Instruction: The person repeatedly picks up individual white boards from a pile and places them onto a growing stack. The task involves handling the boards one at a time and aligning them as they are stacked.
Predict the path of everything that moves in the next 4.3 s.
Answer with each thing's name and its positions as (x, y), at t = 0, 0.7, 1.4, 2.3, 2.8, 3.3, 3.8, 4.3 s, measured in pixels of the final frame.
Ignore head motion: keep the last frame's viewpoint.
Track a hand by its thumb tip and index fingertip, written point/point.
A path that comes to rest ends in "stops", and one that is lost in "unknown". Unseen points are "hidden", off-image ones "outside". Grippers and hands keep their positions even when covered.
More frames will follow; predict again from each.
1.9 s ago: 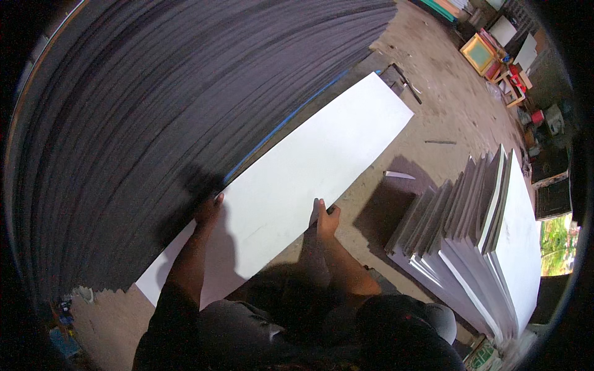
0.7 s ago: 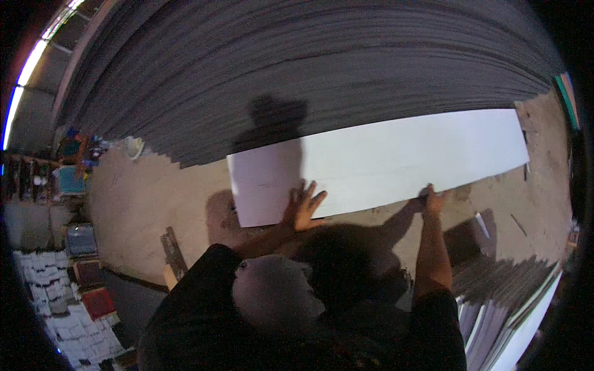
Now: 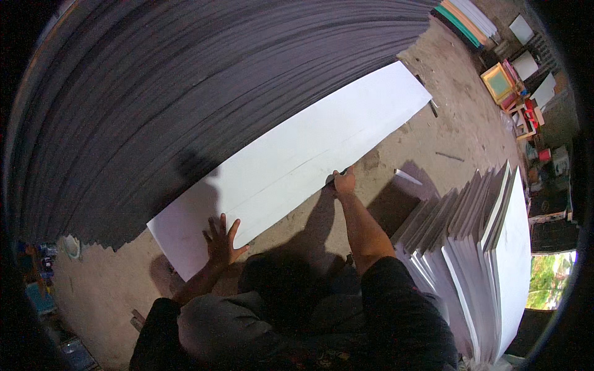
long white foam board: (288, 162) (306, 163) (306, 163) (306, 163) (306, 163) (306, 163) (306, 163) hidden
long white foam board: (514, 255) (514, 255) (514, 255) (509, 268) (468, 237) (434, 251) (411, 245) (332, 250)
left hand: (247, 249)/(237, 220) (291, 192)/(284, 168) (442, 248)/(441, 217) (478, 242)/(492, 239) (417, 280)/(456, 264) (361, 306)/(408, 299) (269, 364)/(282, 359) (166, 335)/(153, 322)
right hand: (334, 173)/(349, 164) (324, 168)/(338, 150) (482, 230)/(488, 215) (483, 272)/(497, 262) (481, 314)/(491, 300) (470, 327)/(478, 318) (507, 296)/(515, 287) (460, 201)/(456, 184)

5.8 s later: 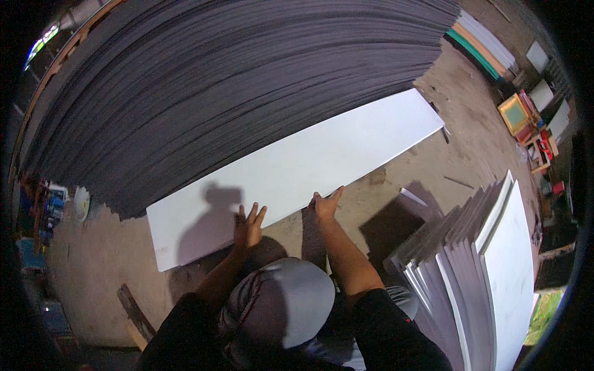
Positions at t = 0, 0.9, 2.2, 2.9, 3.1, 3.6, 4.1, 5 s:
long white foam board: (292, 172) (302, 171) (312, 163) (348, 189) stops
long white foam board: (510, 264) (510, 264) (510, 264) (510, 264) (506, 290) (491, 283) (464, 255) (384, 227)
left hand: (258, 226)/(266, 207) (256, 236)/(248, 214) (278, 223)/(272, 197) (466, 273)/(485, 255) (472, 288)/(500, 267) (461, 271)/(478, 268) (408, 273)/(444, 265) (210, 292)/(234, 279)
right hand: (319, 192)/(345, 186) (338, 186)/(358, 179) (338, 190)/(361, 177) (472, 292)/(499, 279) (476, 296)/(495, 281) (466, 307)/(484, 292) (472, 349)/(487, 336) (483, 311)/(491, 299)

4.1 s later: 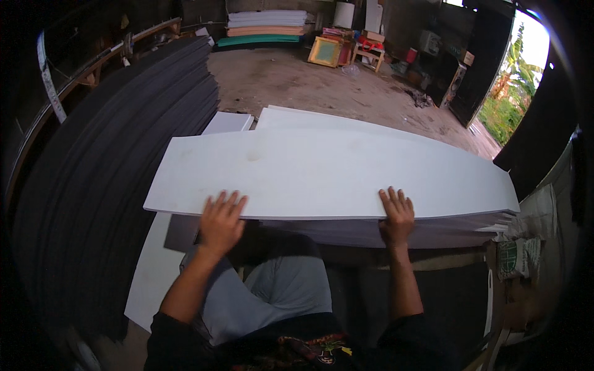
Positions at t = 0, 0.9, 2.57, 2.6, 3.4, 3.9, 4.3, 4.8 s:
long white foam board: (320, 174) (222, 216) (174, 245) (172, 249) (175, 235) (176, 229) (170, 228) (169, 227)
left hand: (237, 221)/(244, 196) (138, 298)/(135, 276) (185, 317)/(174, 306) (185, 317)/(174, 306) (189, 302)/(175, 292) stops
right hand: (390, 210)/(382, 191) (343, 186)/(331, 174) (213, 231)/(216, 212) (209, 234)/(216, 216) (208, 218)/(218, 206) (207, 229)/(216, 211) (194, 227)/(209, 211) (196, 228)/(208, 212)

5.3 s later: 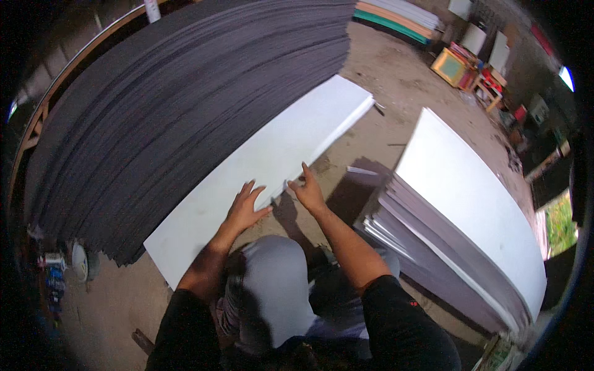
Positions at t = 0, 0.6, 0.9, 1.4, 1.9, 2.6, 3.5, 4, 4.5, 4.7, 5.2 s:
long white foam board: (481, 199) (481, 199) (481, 207) (434, 202) (412, 212) (336, 212) (228, 196) (240, 199) (240, 193) (246, 187) (248, 186)
left hand: (271, 210)/(263, 186) (390, 197)/(408, 170) (429, 196)/(447, 186) (327, 183)/(355, 165) (329, 212)/(362, 199) (199, 270)/(190, 250) (154, 308)/(145, 295) (194, 284)/(188, 270) (216, 263)/(206, 246) (222, 257)/(213, 237) (233, 250)/(221, 231)
right hand: (289, 183)/(304, 162) (420, 207)/(439, 186) (442, 209)/(449, 189) (465, 264)/(476, 244) (468, 289)/(478, 269) (480, 249)/(483, 237) (329, 154)/(311, 144) (307, 166)/(296, 153) (286, 194)/(274, 178) (292, 189)/(289, 170) (287, 188)/(289, 171)

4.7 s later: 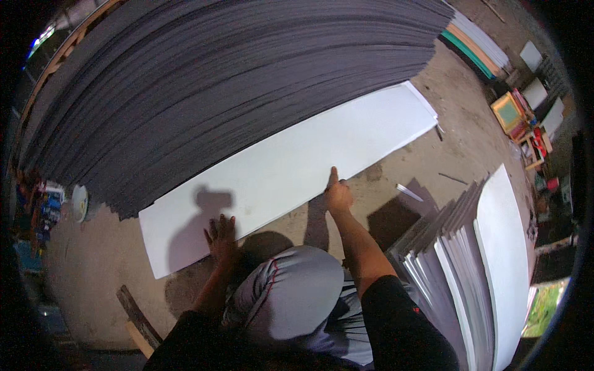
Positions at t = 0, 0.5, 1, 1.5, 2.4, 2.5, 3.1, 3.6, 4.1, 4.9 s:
long white foam board: (283, 172) (286, 170) (274, 176) (277, 175) (293, 167) (296, 166) (313, 159) stops
long white foam board: (504, 255) (504, 255) (504, 255) (504, 255) (504, 255) (504, 255) (504, 255) (504, 255) (496, 302) (444, 301)
left hand: (236, 240)/(232, 217) (249, 234)/(242, 212) (265, 229)/(262, 206) (273, 225)/(268, 202) (258, 228)/(254, 206) (259, 228)/(254, 206) (303, 205)/(300, 189) (446, 250)/(463, 232) (448, 256)/(471, 248) (218, 241)/(257, 227)
right hand: (333, 189)/(336, 168) (327, 185)/(334, 168) (333, 185)/(346, 170) (333, 184)/(345, 169) (317, 192)/(332, 173) (319, 192)/(334, 173) (327, 188)/(341, 165) (480, 284)/(498, 272) (448, 280)/(467, 271) (485, 336)/(491, 326)

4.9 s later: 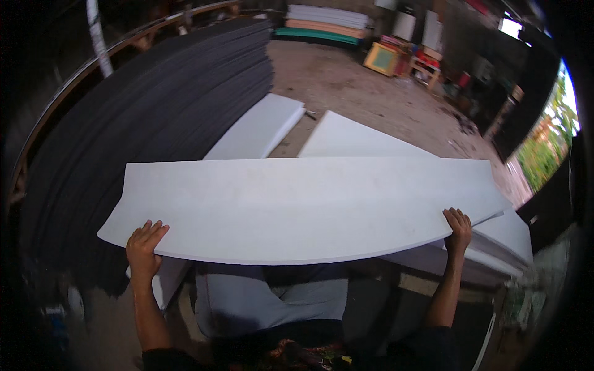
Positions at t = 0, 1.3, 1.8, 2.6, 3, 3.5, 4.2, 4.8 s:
long white foam board: (302, 209) (186, 208) (193, 209) (185, 217) (195, 206) (192, 212) (200, 197) (199, 186)
left hand: (152, 248)/(164, 226) (165, 305)/(160, 294) (191, 268)/(185, 253) (190, 275)/(178, 258) (195, 265)/(184, 248) (192, 269)/(180, 252) (192, 272)/(176, 256) (212, 225)/(196, 203)
right hand: (452, 222)/(448, 210) (252, 158)/(243, 152) (233, 206)/(246, 184) (235, 197)/(248, 179) (255, 188)/(260, 168) (244, 197)/(243, 174) (231, 204)/(247, 183) (233, 191)/(247, 169)

